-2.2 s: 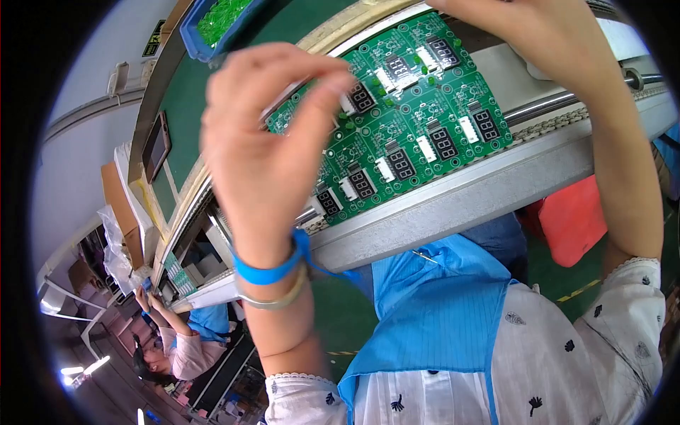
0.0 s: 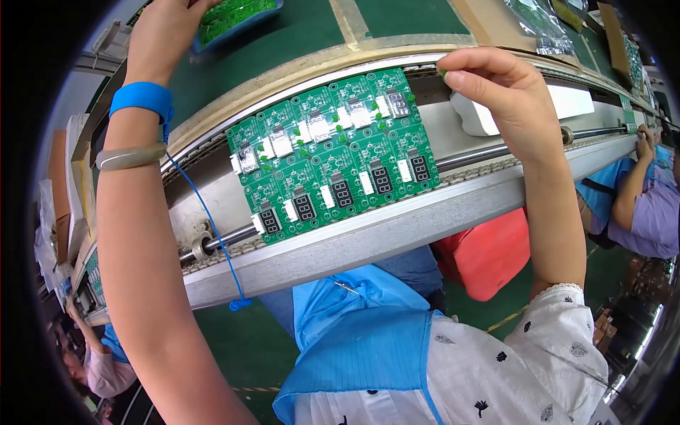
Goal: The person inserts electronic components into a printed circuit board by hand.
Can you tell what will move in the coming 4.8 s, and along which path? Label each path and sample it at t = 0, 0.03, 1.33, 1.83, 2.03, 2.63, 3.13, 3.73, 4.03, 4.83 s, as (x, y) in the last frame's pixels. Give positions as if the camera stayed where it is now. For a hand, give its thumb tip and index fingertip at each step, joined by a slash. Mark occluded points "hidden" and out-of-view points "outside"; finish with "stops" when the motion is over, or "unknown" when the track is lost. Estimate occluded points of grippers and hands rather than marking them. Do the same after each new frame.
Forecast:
small green LED: (441, 72) (439, 73) (416, 102) (405, 99) (408, 106) stops
small green LED: hidden hidden hidden hidden (360, 88) (370, 86) (397, 100) (436, 105) (431, 116) (419, 115)
left hand: outside outside (311, 42)/(313, 34) (341, 63)/(340, 49) (356, 64)/(358, 51) (359, 68)/(366, 57) (389, 104)/(388, 98) (337, 66)/(345, 60) (313, 97)/(328, 78) (348, 65)/(347, 71)
right hand: (453, 79)/(440, 60) (450, 80)/(437, 63) (439, 100)/(421, 71) (431, 99)/(403, 78) (435, 95)/(416, 72) (400, 92)/(399, 72) (410, 108)/(409, 84) (448, 108)/(441, 96) (441, 120)/(438, 107) (435, 114)/(431, 104)

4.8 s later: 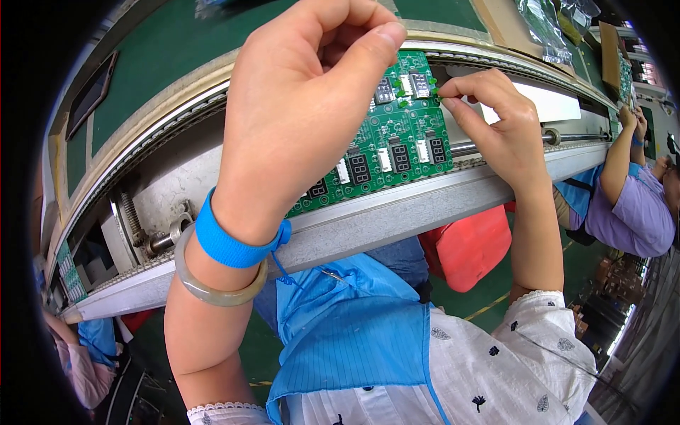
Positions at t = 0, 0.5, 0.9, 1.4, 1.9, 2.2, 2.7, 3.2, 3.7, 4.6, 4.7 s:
small green LED: hidden hidden hidden hidden hidden hidden hidden (358, 103) (366, 132) (347, 156) (345, 156)
small green LED: hidden hidden hidden hidden hidden hidden (251, 92) (257, 117) (270, 109) hidden hidden
left hand: (392, 37)/(388, 43) (377, 18)/(373, 24) outside outside outside outside (234, 101)/(248, 75) (244, 123)/(255, 98) (259, 118)/(271, 92) (252, 111)/(263, 97) (246, 112)/(261, 100)
right hand: (449, 102)/(447, 92) (458, 90)/(459, 77) outside outside outside outside (319, 32)/(304, 30) (367, 107)/(352, 85) (368, 139)/(368, 121) (356, 157)/(360, 150) (356, 158)/(358, 152)

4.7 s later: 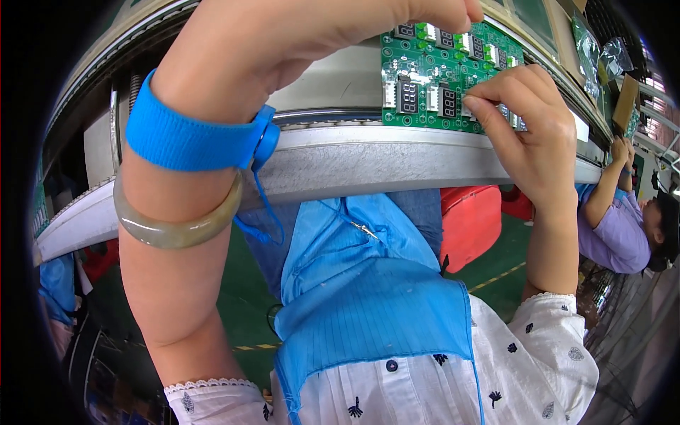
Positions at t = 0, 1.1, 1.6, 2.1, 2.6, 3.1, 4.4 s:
small green LED: (463, 97) (474, 93) (459, 84) (473, 87) (488, 91) (474, 98) (462, 97)
left hand: (471, 12)/(459, 12) (458, 17)/(455, 8) stops
right hand: (473, 102)/(480, 97) (487, 102)/(485, 89) (470, 89)/(474, 75) (476, 79)/(467, 62) (495, 96)/(486, 74) (480, 101)/(482, 90) (475, 101)/(476, 92)

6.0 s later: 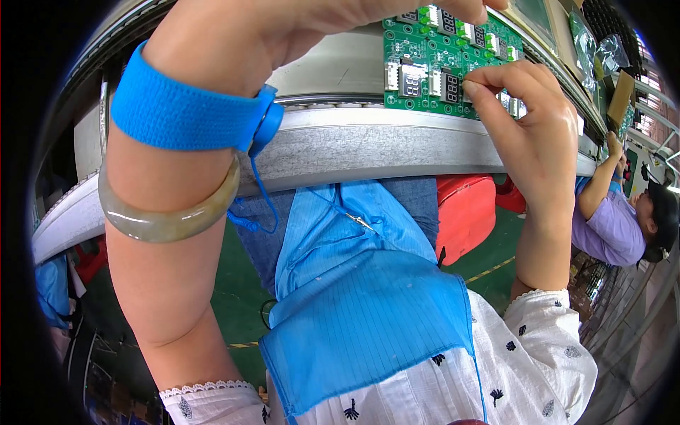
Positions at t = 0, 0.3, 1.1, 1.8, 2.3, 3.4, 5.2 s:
small green LED: hidden hidden hidden (461, 39) (433, 67) (430, 71) (425, 79)
right hand: (475, 89)/(479, 83) (479, 90)/(481, 81) (490, 88)/(489, 75) (512, 55)/(516, 43) (524, 54)/(528, 40) unknown

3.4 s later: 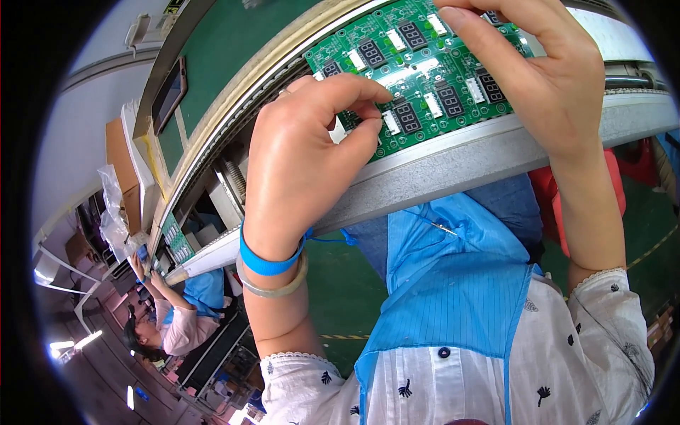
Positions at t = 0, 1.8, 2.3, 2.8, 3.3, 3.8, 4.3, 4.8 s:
small green LED: hidden hidden hidden hidden outside (457, 45) (445, 95) (434, 112)
small green LED: hidden hidden hidden hidden hidden hidden (331, 107) (358, 129)
left hand: (365, 122)/(381, 99) outside outside outside outside outside (317, 119)/(324, 93) (347, 141)/(349, 124)

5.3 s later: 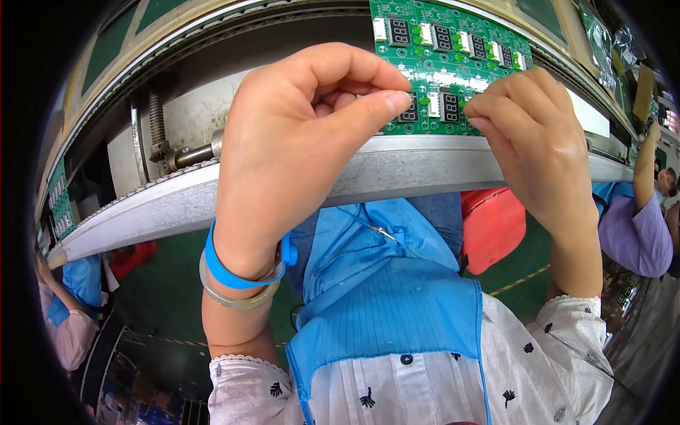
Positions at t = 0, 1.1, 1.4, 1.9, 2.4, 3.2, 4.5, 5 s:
small green LED: (411, 96) (403, 96) (404, 99) (413, 102) (426, 107) (428, 102) (427, 112) (427, 112)
left hand: (394, 103)/(399, 86) (385, 105)/(389, 86) (380, 106)/(382, 90) (392, 105)/(401, 90) (400, 113)/(427, 99) (398, 109)/(435, 89) outside unknown
right hand: (486, 120)/(482, 107) (503, 107)/(502, 97) (502, 102)/(505, 92) (508, 104)/(513, 91) (511, 107)/(518, 94) (510, 107)/(520, 94) outside unknown

